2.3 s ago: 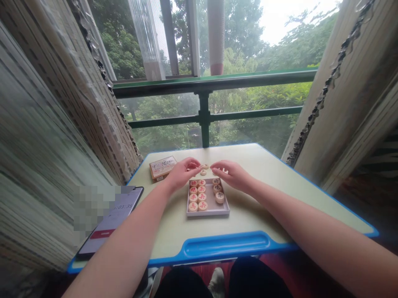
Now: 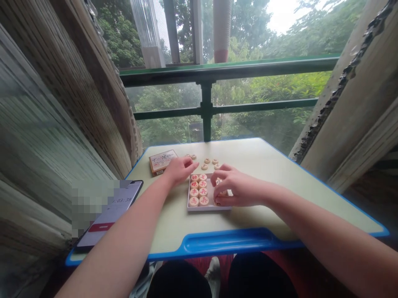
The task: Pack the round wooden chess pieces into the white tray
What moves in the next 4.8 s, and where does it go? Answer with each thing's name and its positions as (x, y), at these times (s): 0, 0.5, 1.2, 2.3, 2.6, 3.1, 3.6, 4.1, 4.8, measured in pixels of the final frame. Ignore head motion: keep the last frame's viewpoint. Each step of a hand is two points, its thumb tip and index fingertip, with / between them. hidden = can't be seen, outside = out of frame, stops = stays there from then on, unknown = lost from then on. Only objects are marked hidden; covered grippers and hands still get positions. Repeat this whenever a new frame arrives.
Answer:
left hand: (199, 163)/(191, 170) (199, 164)/(192, 171) (197, 165)/(191, 172) (184, 166)/(191, 154) (183, 169)/(193, 161) (187, 167)/(194, 164) (189, 168)/(196, 165) (193, 168)/(204, 166) (187, 166)/(197, 160)
right hand: (218, 200)/(218, 203) (222, 198)/(221, 205) (220, 201)/(223, 205) (219, 164)/(215, 162) (220, 166)/(214, 164) stops

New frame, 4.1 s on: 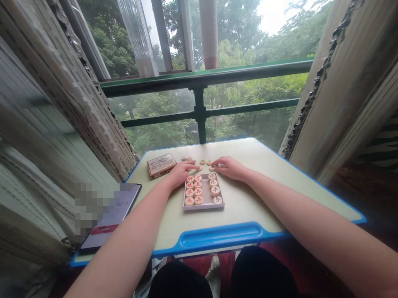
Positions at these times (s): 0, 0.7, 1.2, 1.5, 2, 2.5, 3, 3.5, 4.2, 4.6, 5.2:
left hand: (189, 170)/(199, 168) (183, 168)/(192, 162) (179, 164)/(186, 155) (183, 170)/(194, 165) (183, 171)/(196, 168) (185, 170)/(197, 168) (183, 169)/(196, 164) (185, 169)/(196, 163) (183, 170)/(195, 166) (187, 170)/(196, 167) (193, 167)/(196, 164)
right hand: (213, 168)/(211, 167) (215, 169)/(211, 165) (222, 167)/(218, 162) (220, 169)/(211, 165) (218, 167)/(211, 167) (219, 168)/(213, 163) (217, 170)/(217, 168) (216, 169)/(211, 168) stops

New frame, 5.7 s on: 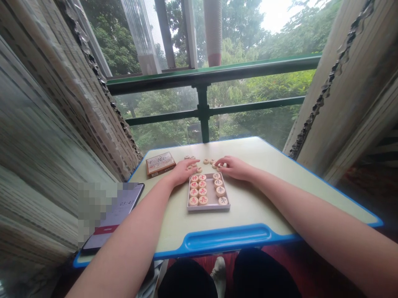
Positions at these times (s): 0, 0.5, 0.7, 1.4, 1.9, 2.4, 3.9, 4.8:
round wooden chess piece with black character: (215, 166) (215, 165) (211, 163) (210, 163) (217, 171) (224, 197) stops
left hand: (198, 168)/(200, 162) (199, 165)/(195, 162) (206, 166)/(201, 163) (211, 166)/(210, 167) (202, 159)/(201, 161) (199, 162)/(196, 168) (182, 158)/(186, 158) (192, 159)/(192, 158)
right hand: (219, 168)/(215, 166) (219, 166)/(215, 165) (215, 165)/(213, 163) (214, 167)/(211, 166) (218, 174)/(217, 172) (231, 204)/(224, 197) (221, 181)/(217, 184) (217, 163)/(213, 161)

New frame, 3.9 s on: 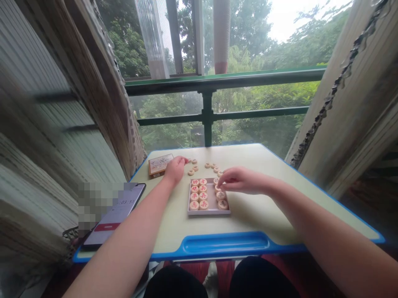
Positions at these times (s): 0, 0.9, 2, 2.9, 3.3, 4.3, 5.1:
round wooden chess piece with black character: hidden hidden hidden (203, 159) (202, 158) (209, 162) (213, 177)
left hand: (184, 161)/(188, 161) (193, 163)/(193, 161) (187, 166)/(191, 159) (204, 162)/(203, 149) (202, 162)/(203, 152) (209, 165)/(207, 162) (200, 166)/(201, 167)
right hand: (222, 187)/(218, 189) (218, 168)/(214, 166) (218, 160)/(216, 158) (213, 161)/(209, 160) (212, 161)/(210, 159) (211, 163)/(211, 159) (211, 181)/(210, 177)

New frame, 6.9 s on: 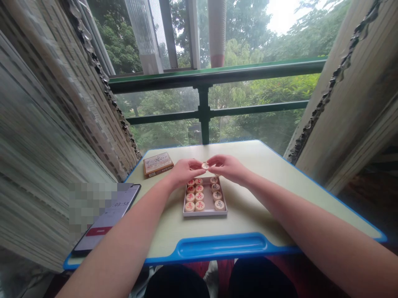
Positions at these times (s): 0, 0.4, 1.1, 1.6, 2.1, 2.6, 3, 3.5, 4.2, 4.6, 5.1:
round wooden chess piece with black character: (205, 166) (206, 166) (205, 169) (207, 176) (209, 177) (209, 180) (209, 180) (209, 181) stops
left hand: (207, 171)/(206, 167) (207, 172)/(205, 168) (208, 174)/(206, 166) (209, 180)/(209, 173) (209, 181)/(211, 175) (209, 183)/(209, 178) (210, 183)/(209, 178) (210, 184)/(207, 183) (209, 173)/(205, 177) (205, 181)/(199, 177) (203, 188)/(201, 186)
right hand: (208, 168)/(206, 165) (208, 170)/(205, 167) (209, 173)/(208, 171) (215, 165)/(211, 166) (214, 166)/(210, 167) (214, 181)/(210, 178) (215, 180)/(209, 178) (215, 179)/(209, 178) (215, 179)/(210, 178) (213, 175)/(208, 175) (206, 184)/(205, 186)

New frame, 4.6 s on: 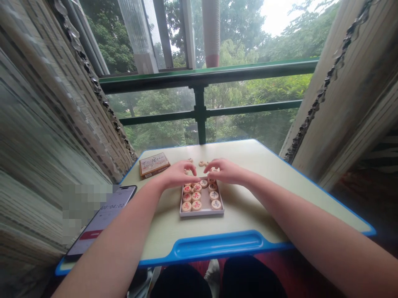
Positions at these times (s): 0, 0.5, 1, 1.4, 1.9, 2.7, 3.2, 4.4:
left hand: (201, 181)/(196, 177) (200, 188)/(198, 186) (197, 184)/(198, 184) (198, 187)/(197, 186) (193, 171)/(195, 172) (192, 159)/(194, 159) (191, 160)/(192, 164) (195, 165)/(196, 171)
right hand: (210, 175)/(205, 175) (203, 184)/(202, 186) (209, 171)/(206, 174) (210, 168)/(208, 170) (209, 167)/(207, 168) (204, 168)/(199, 167) (209, 168)/(200, 171) (209, 171)/(201, 171)

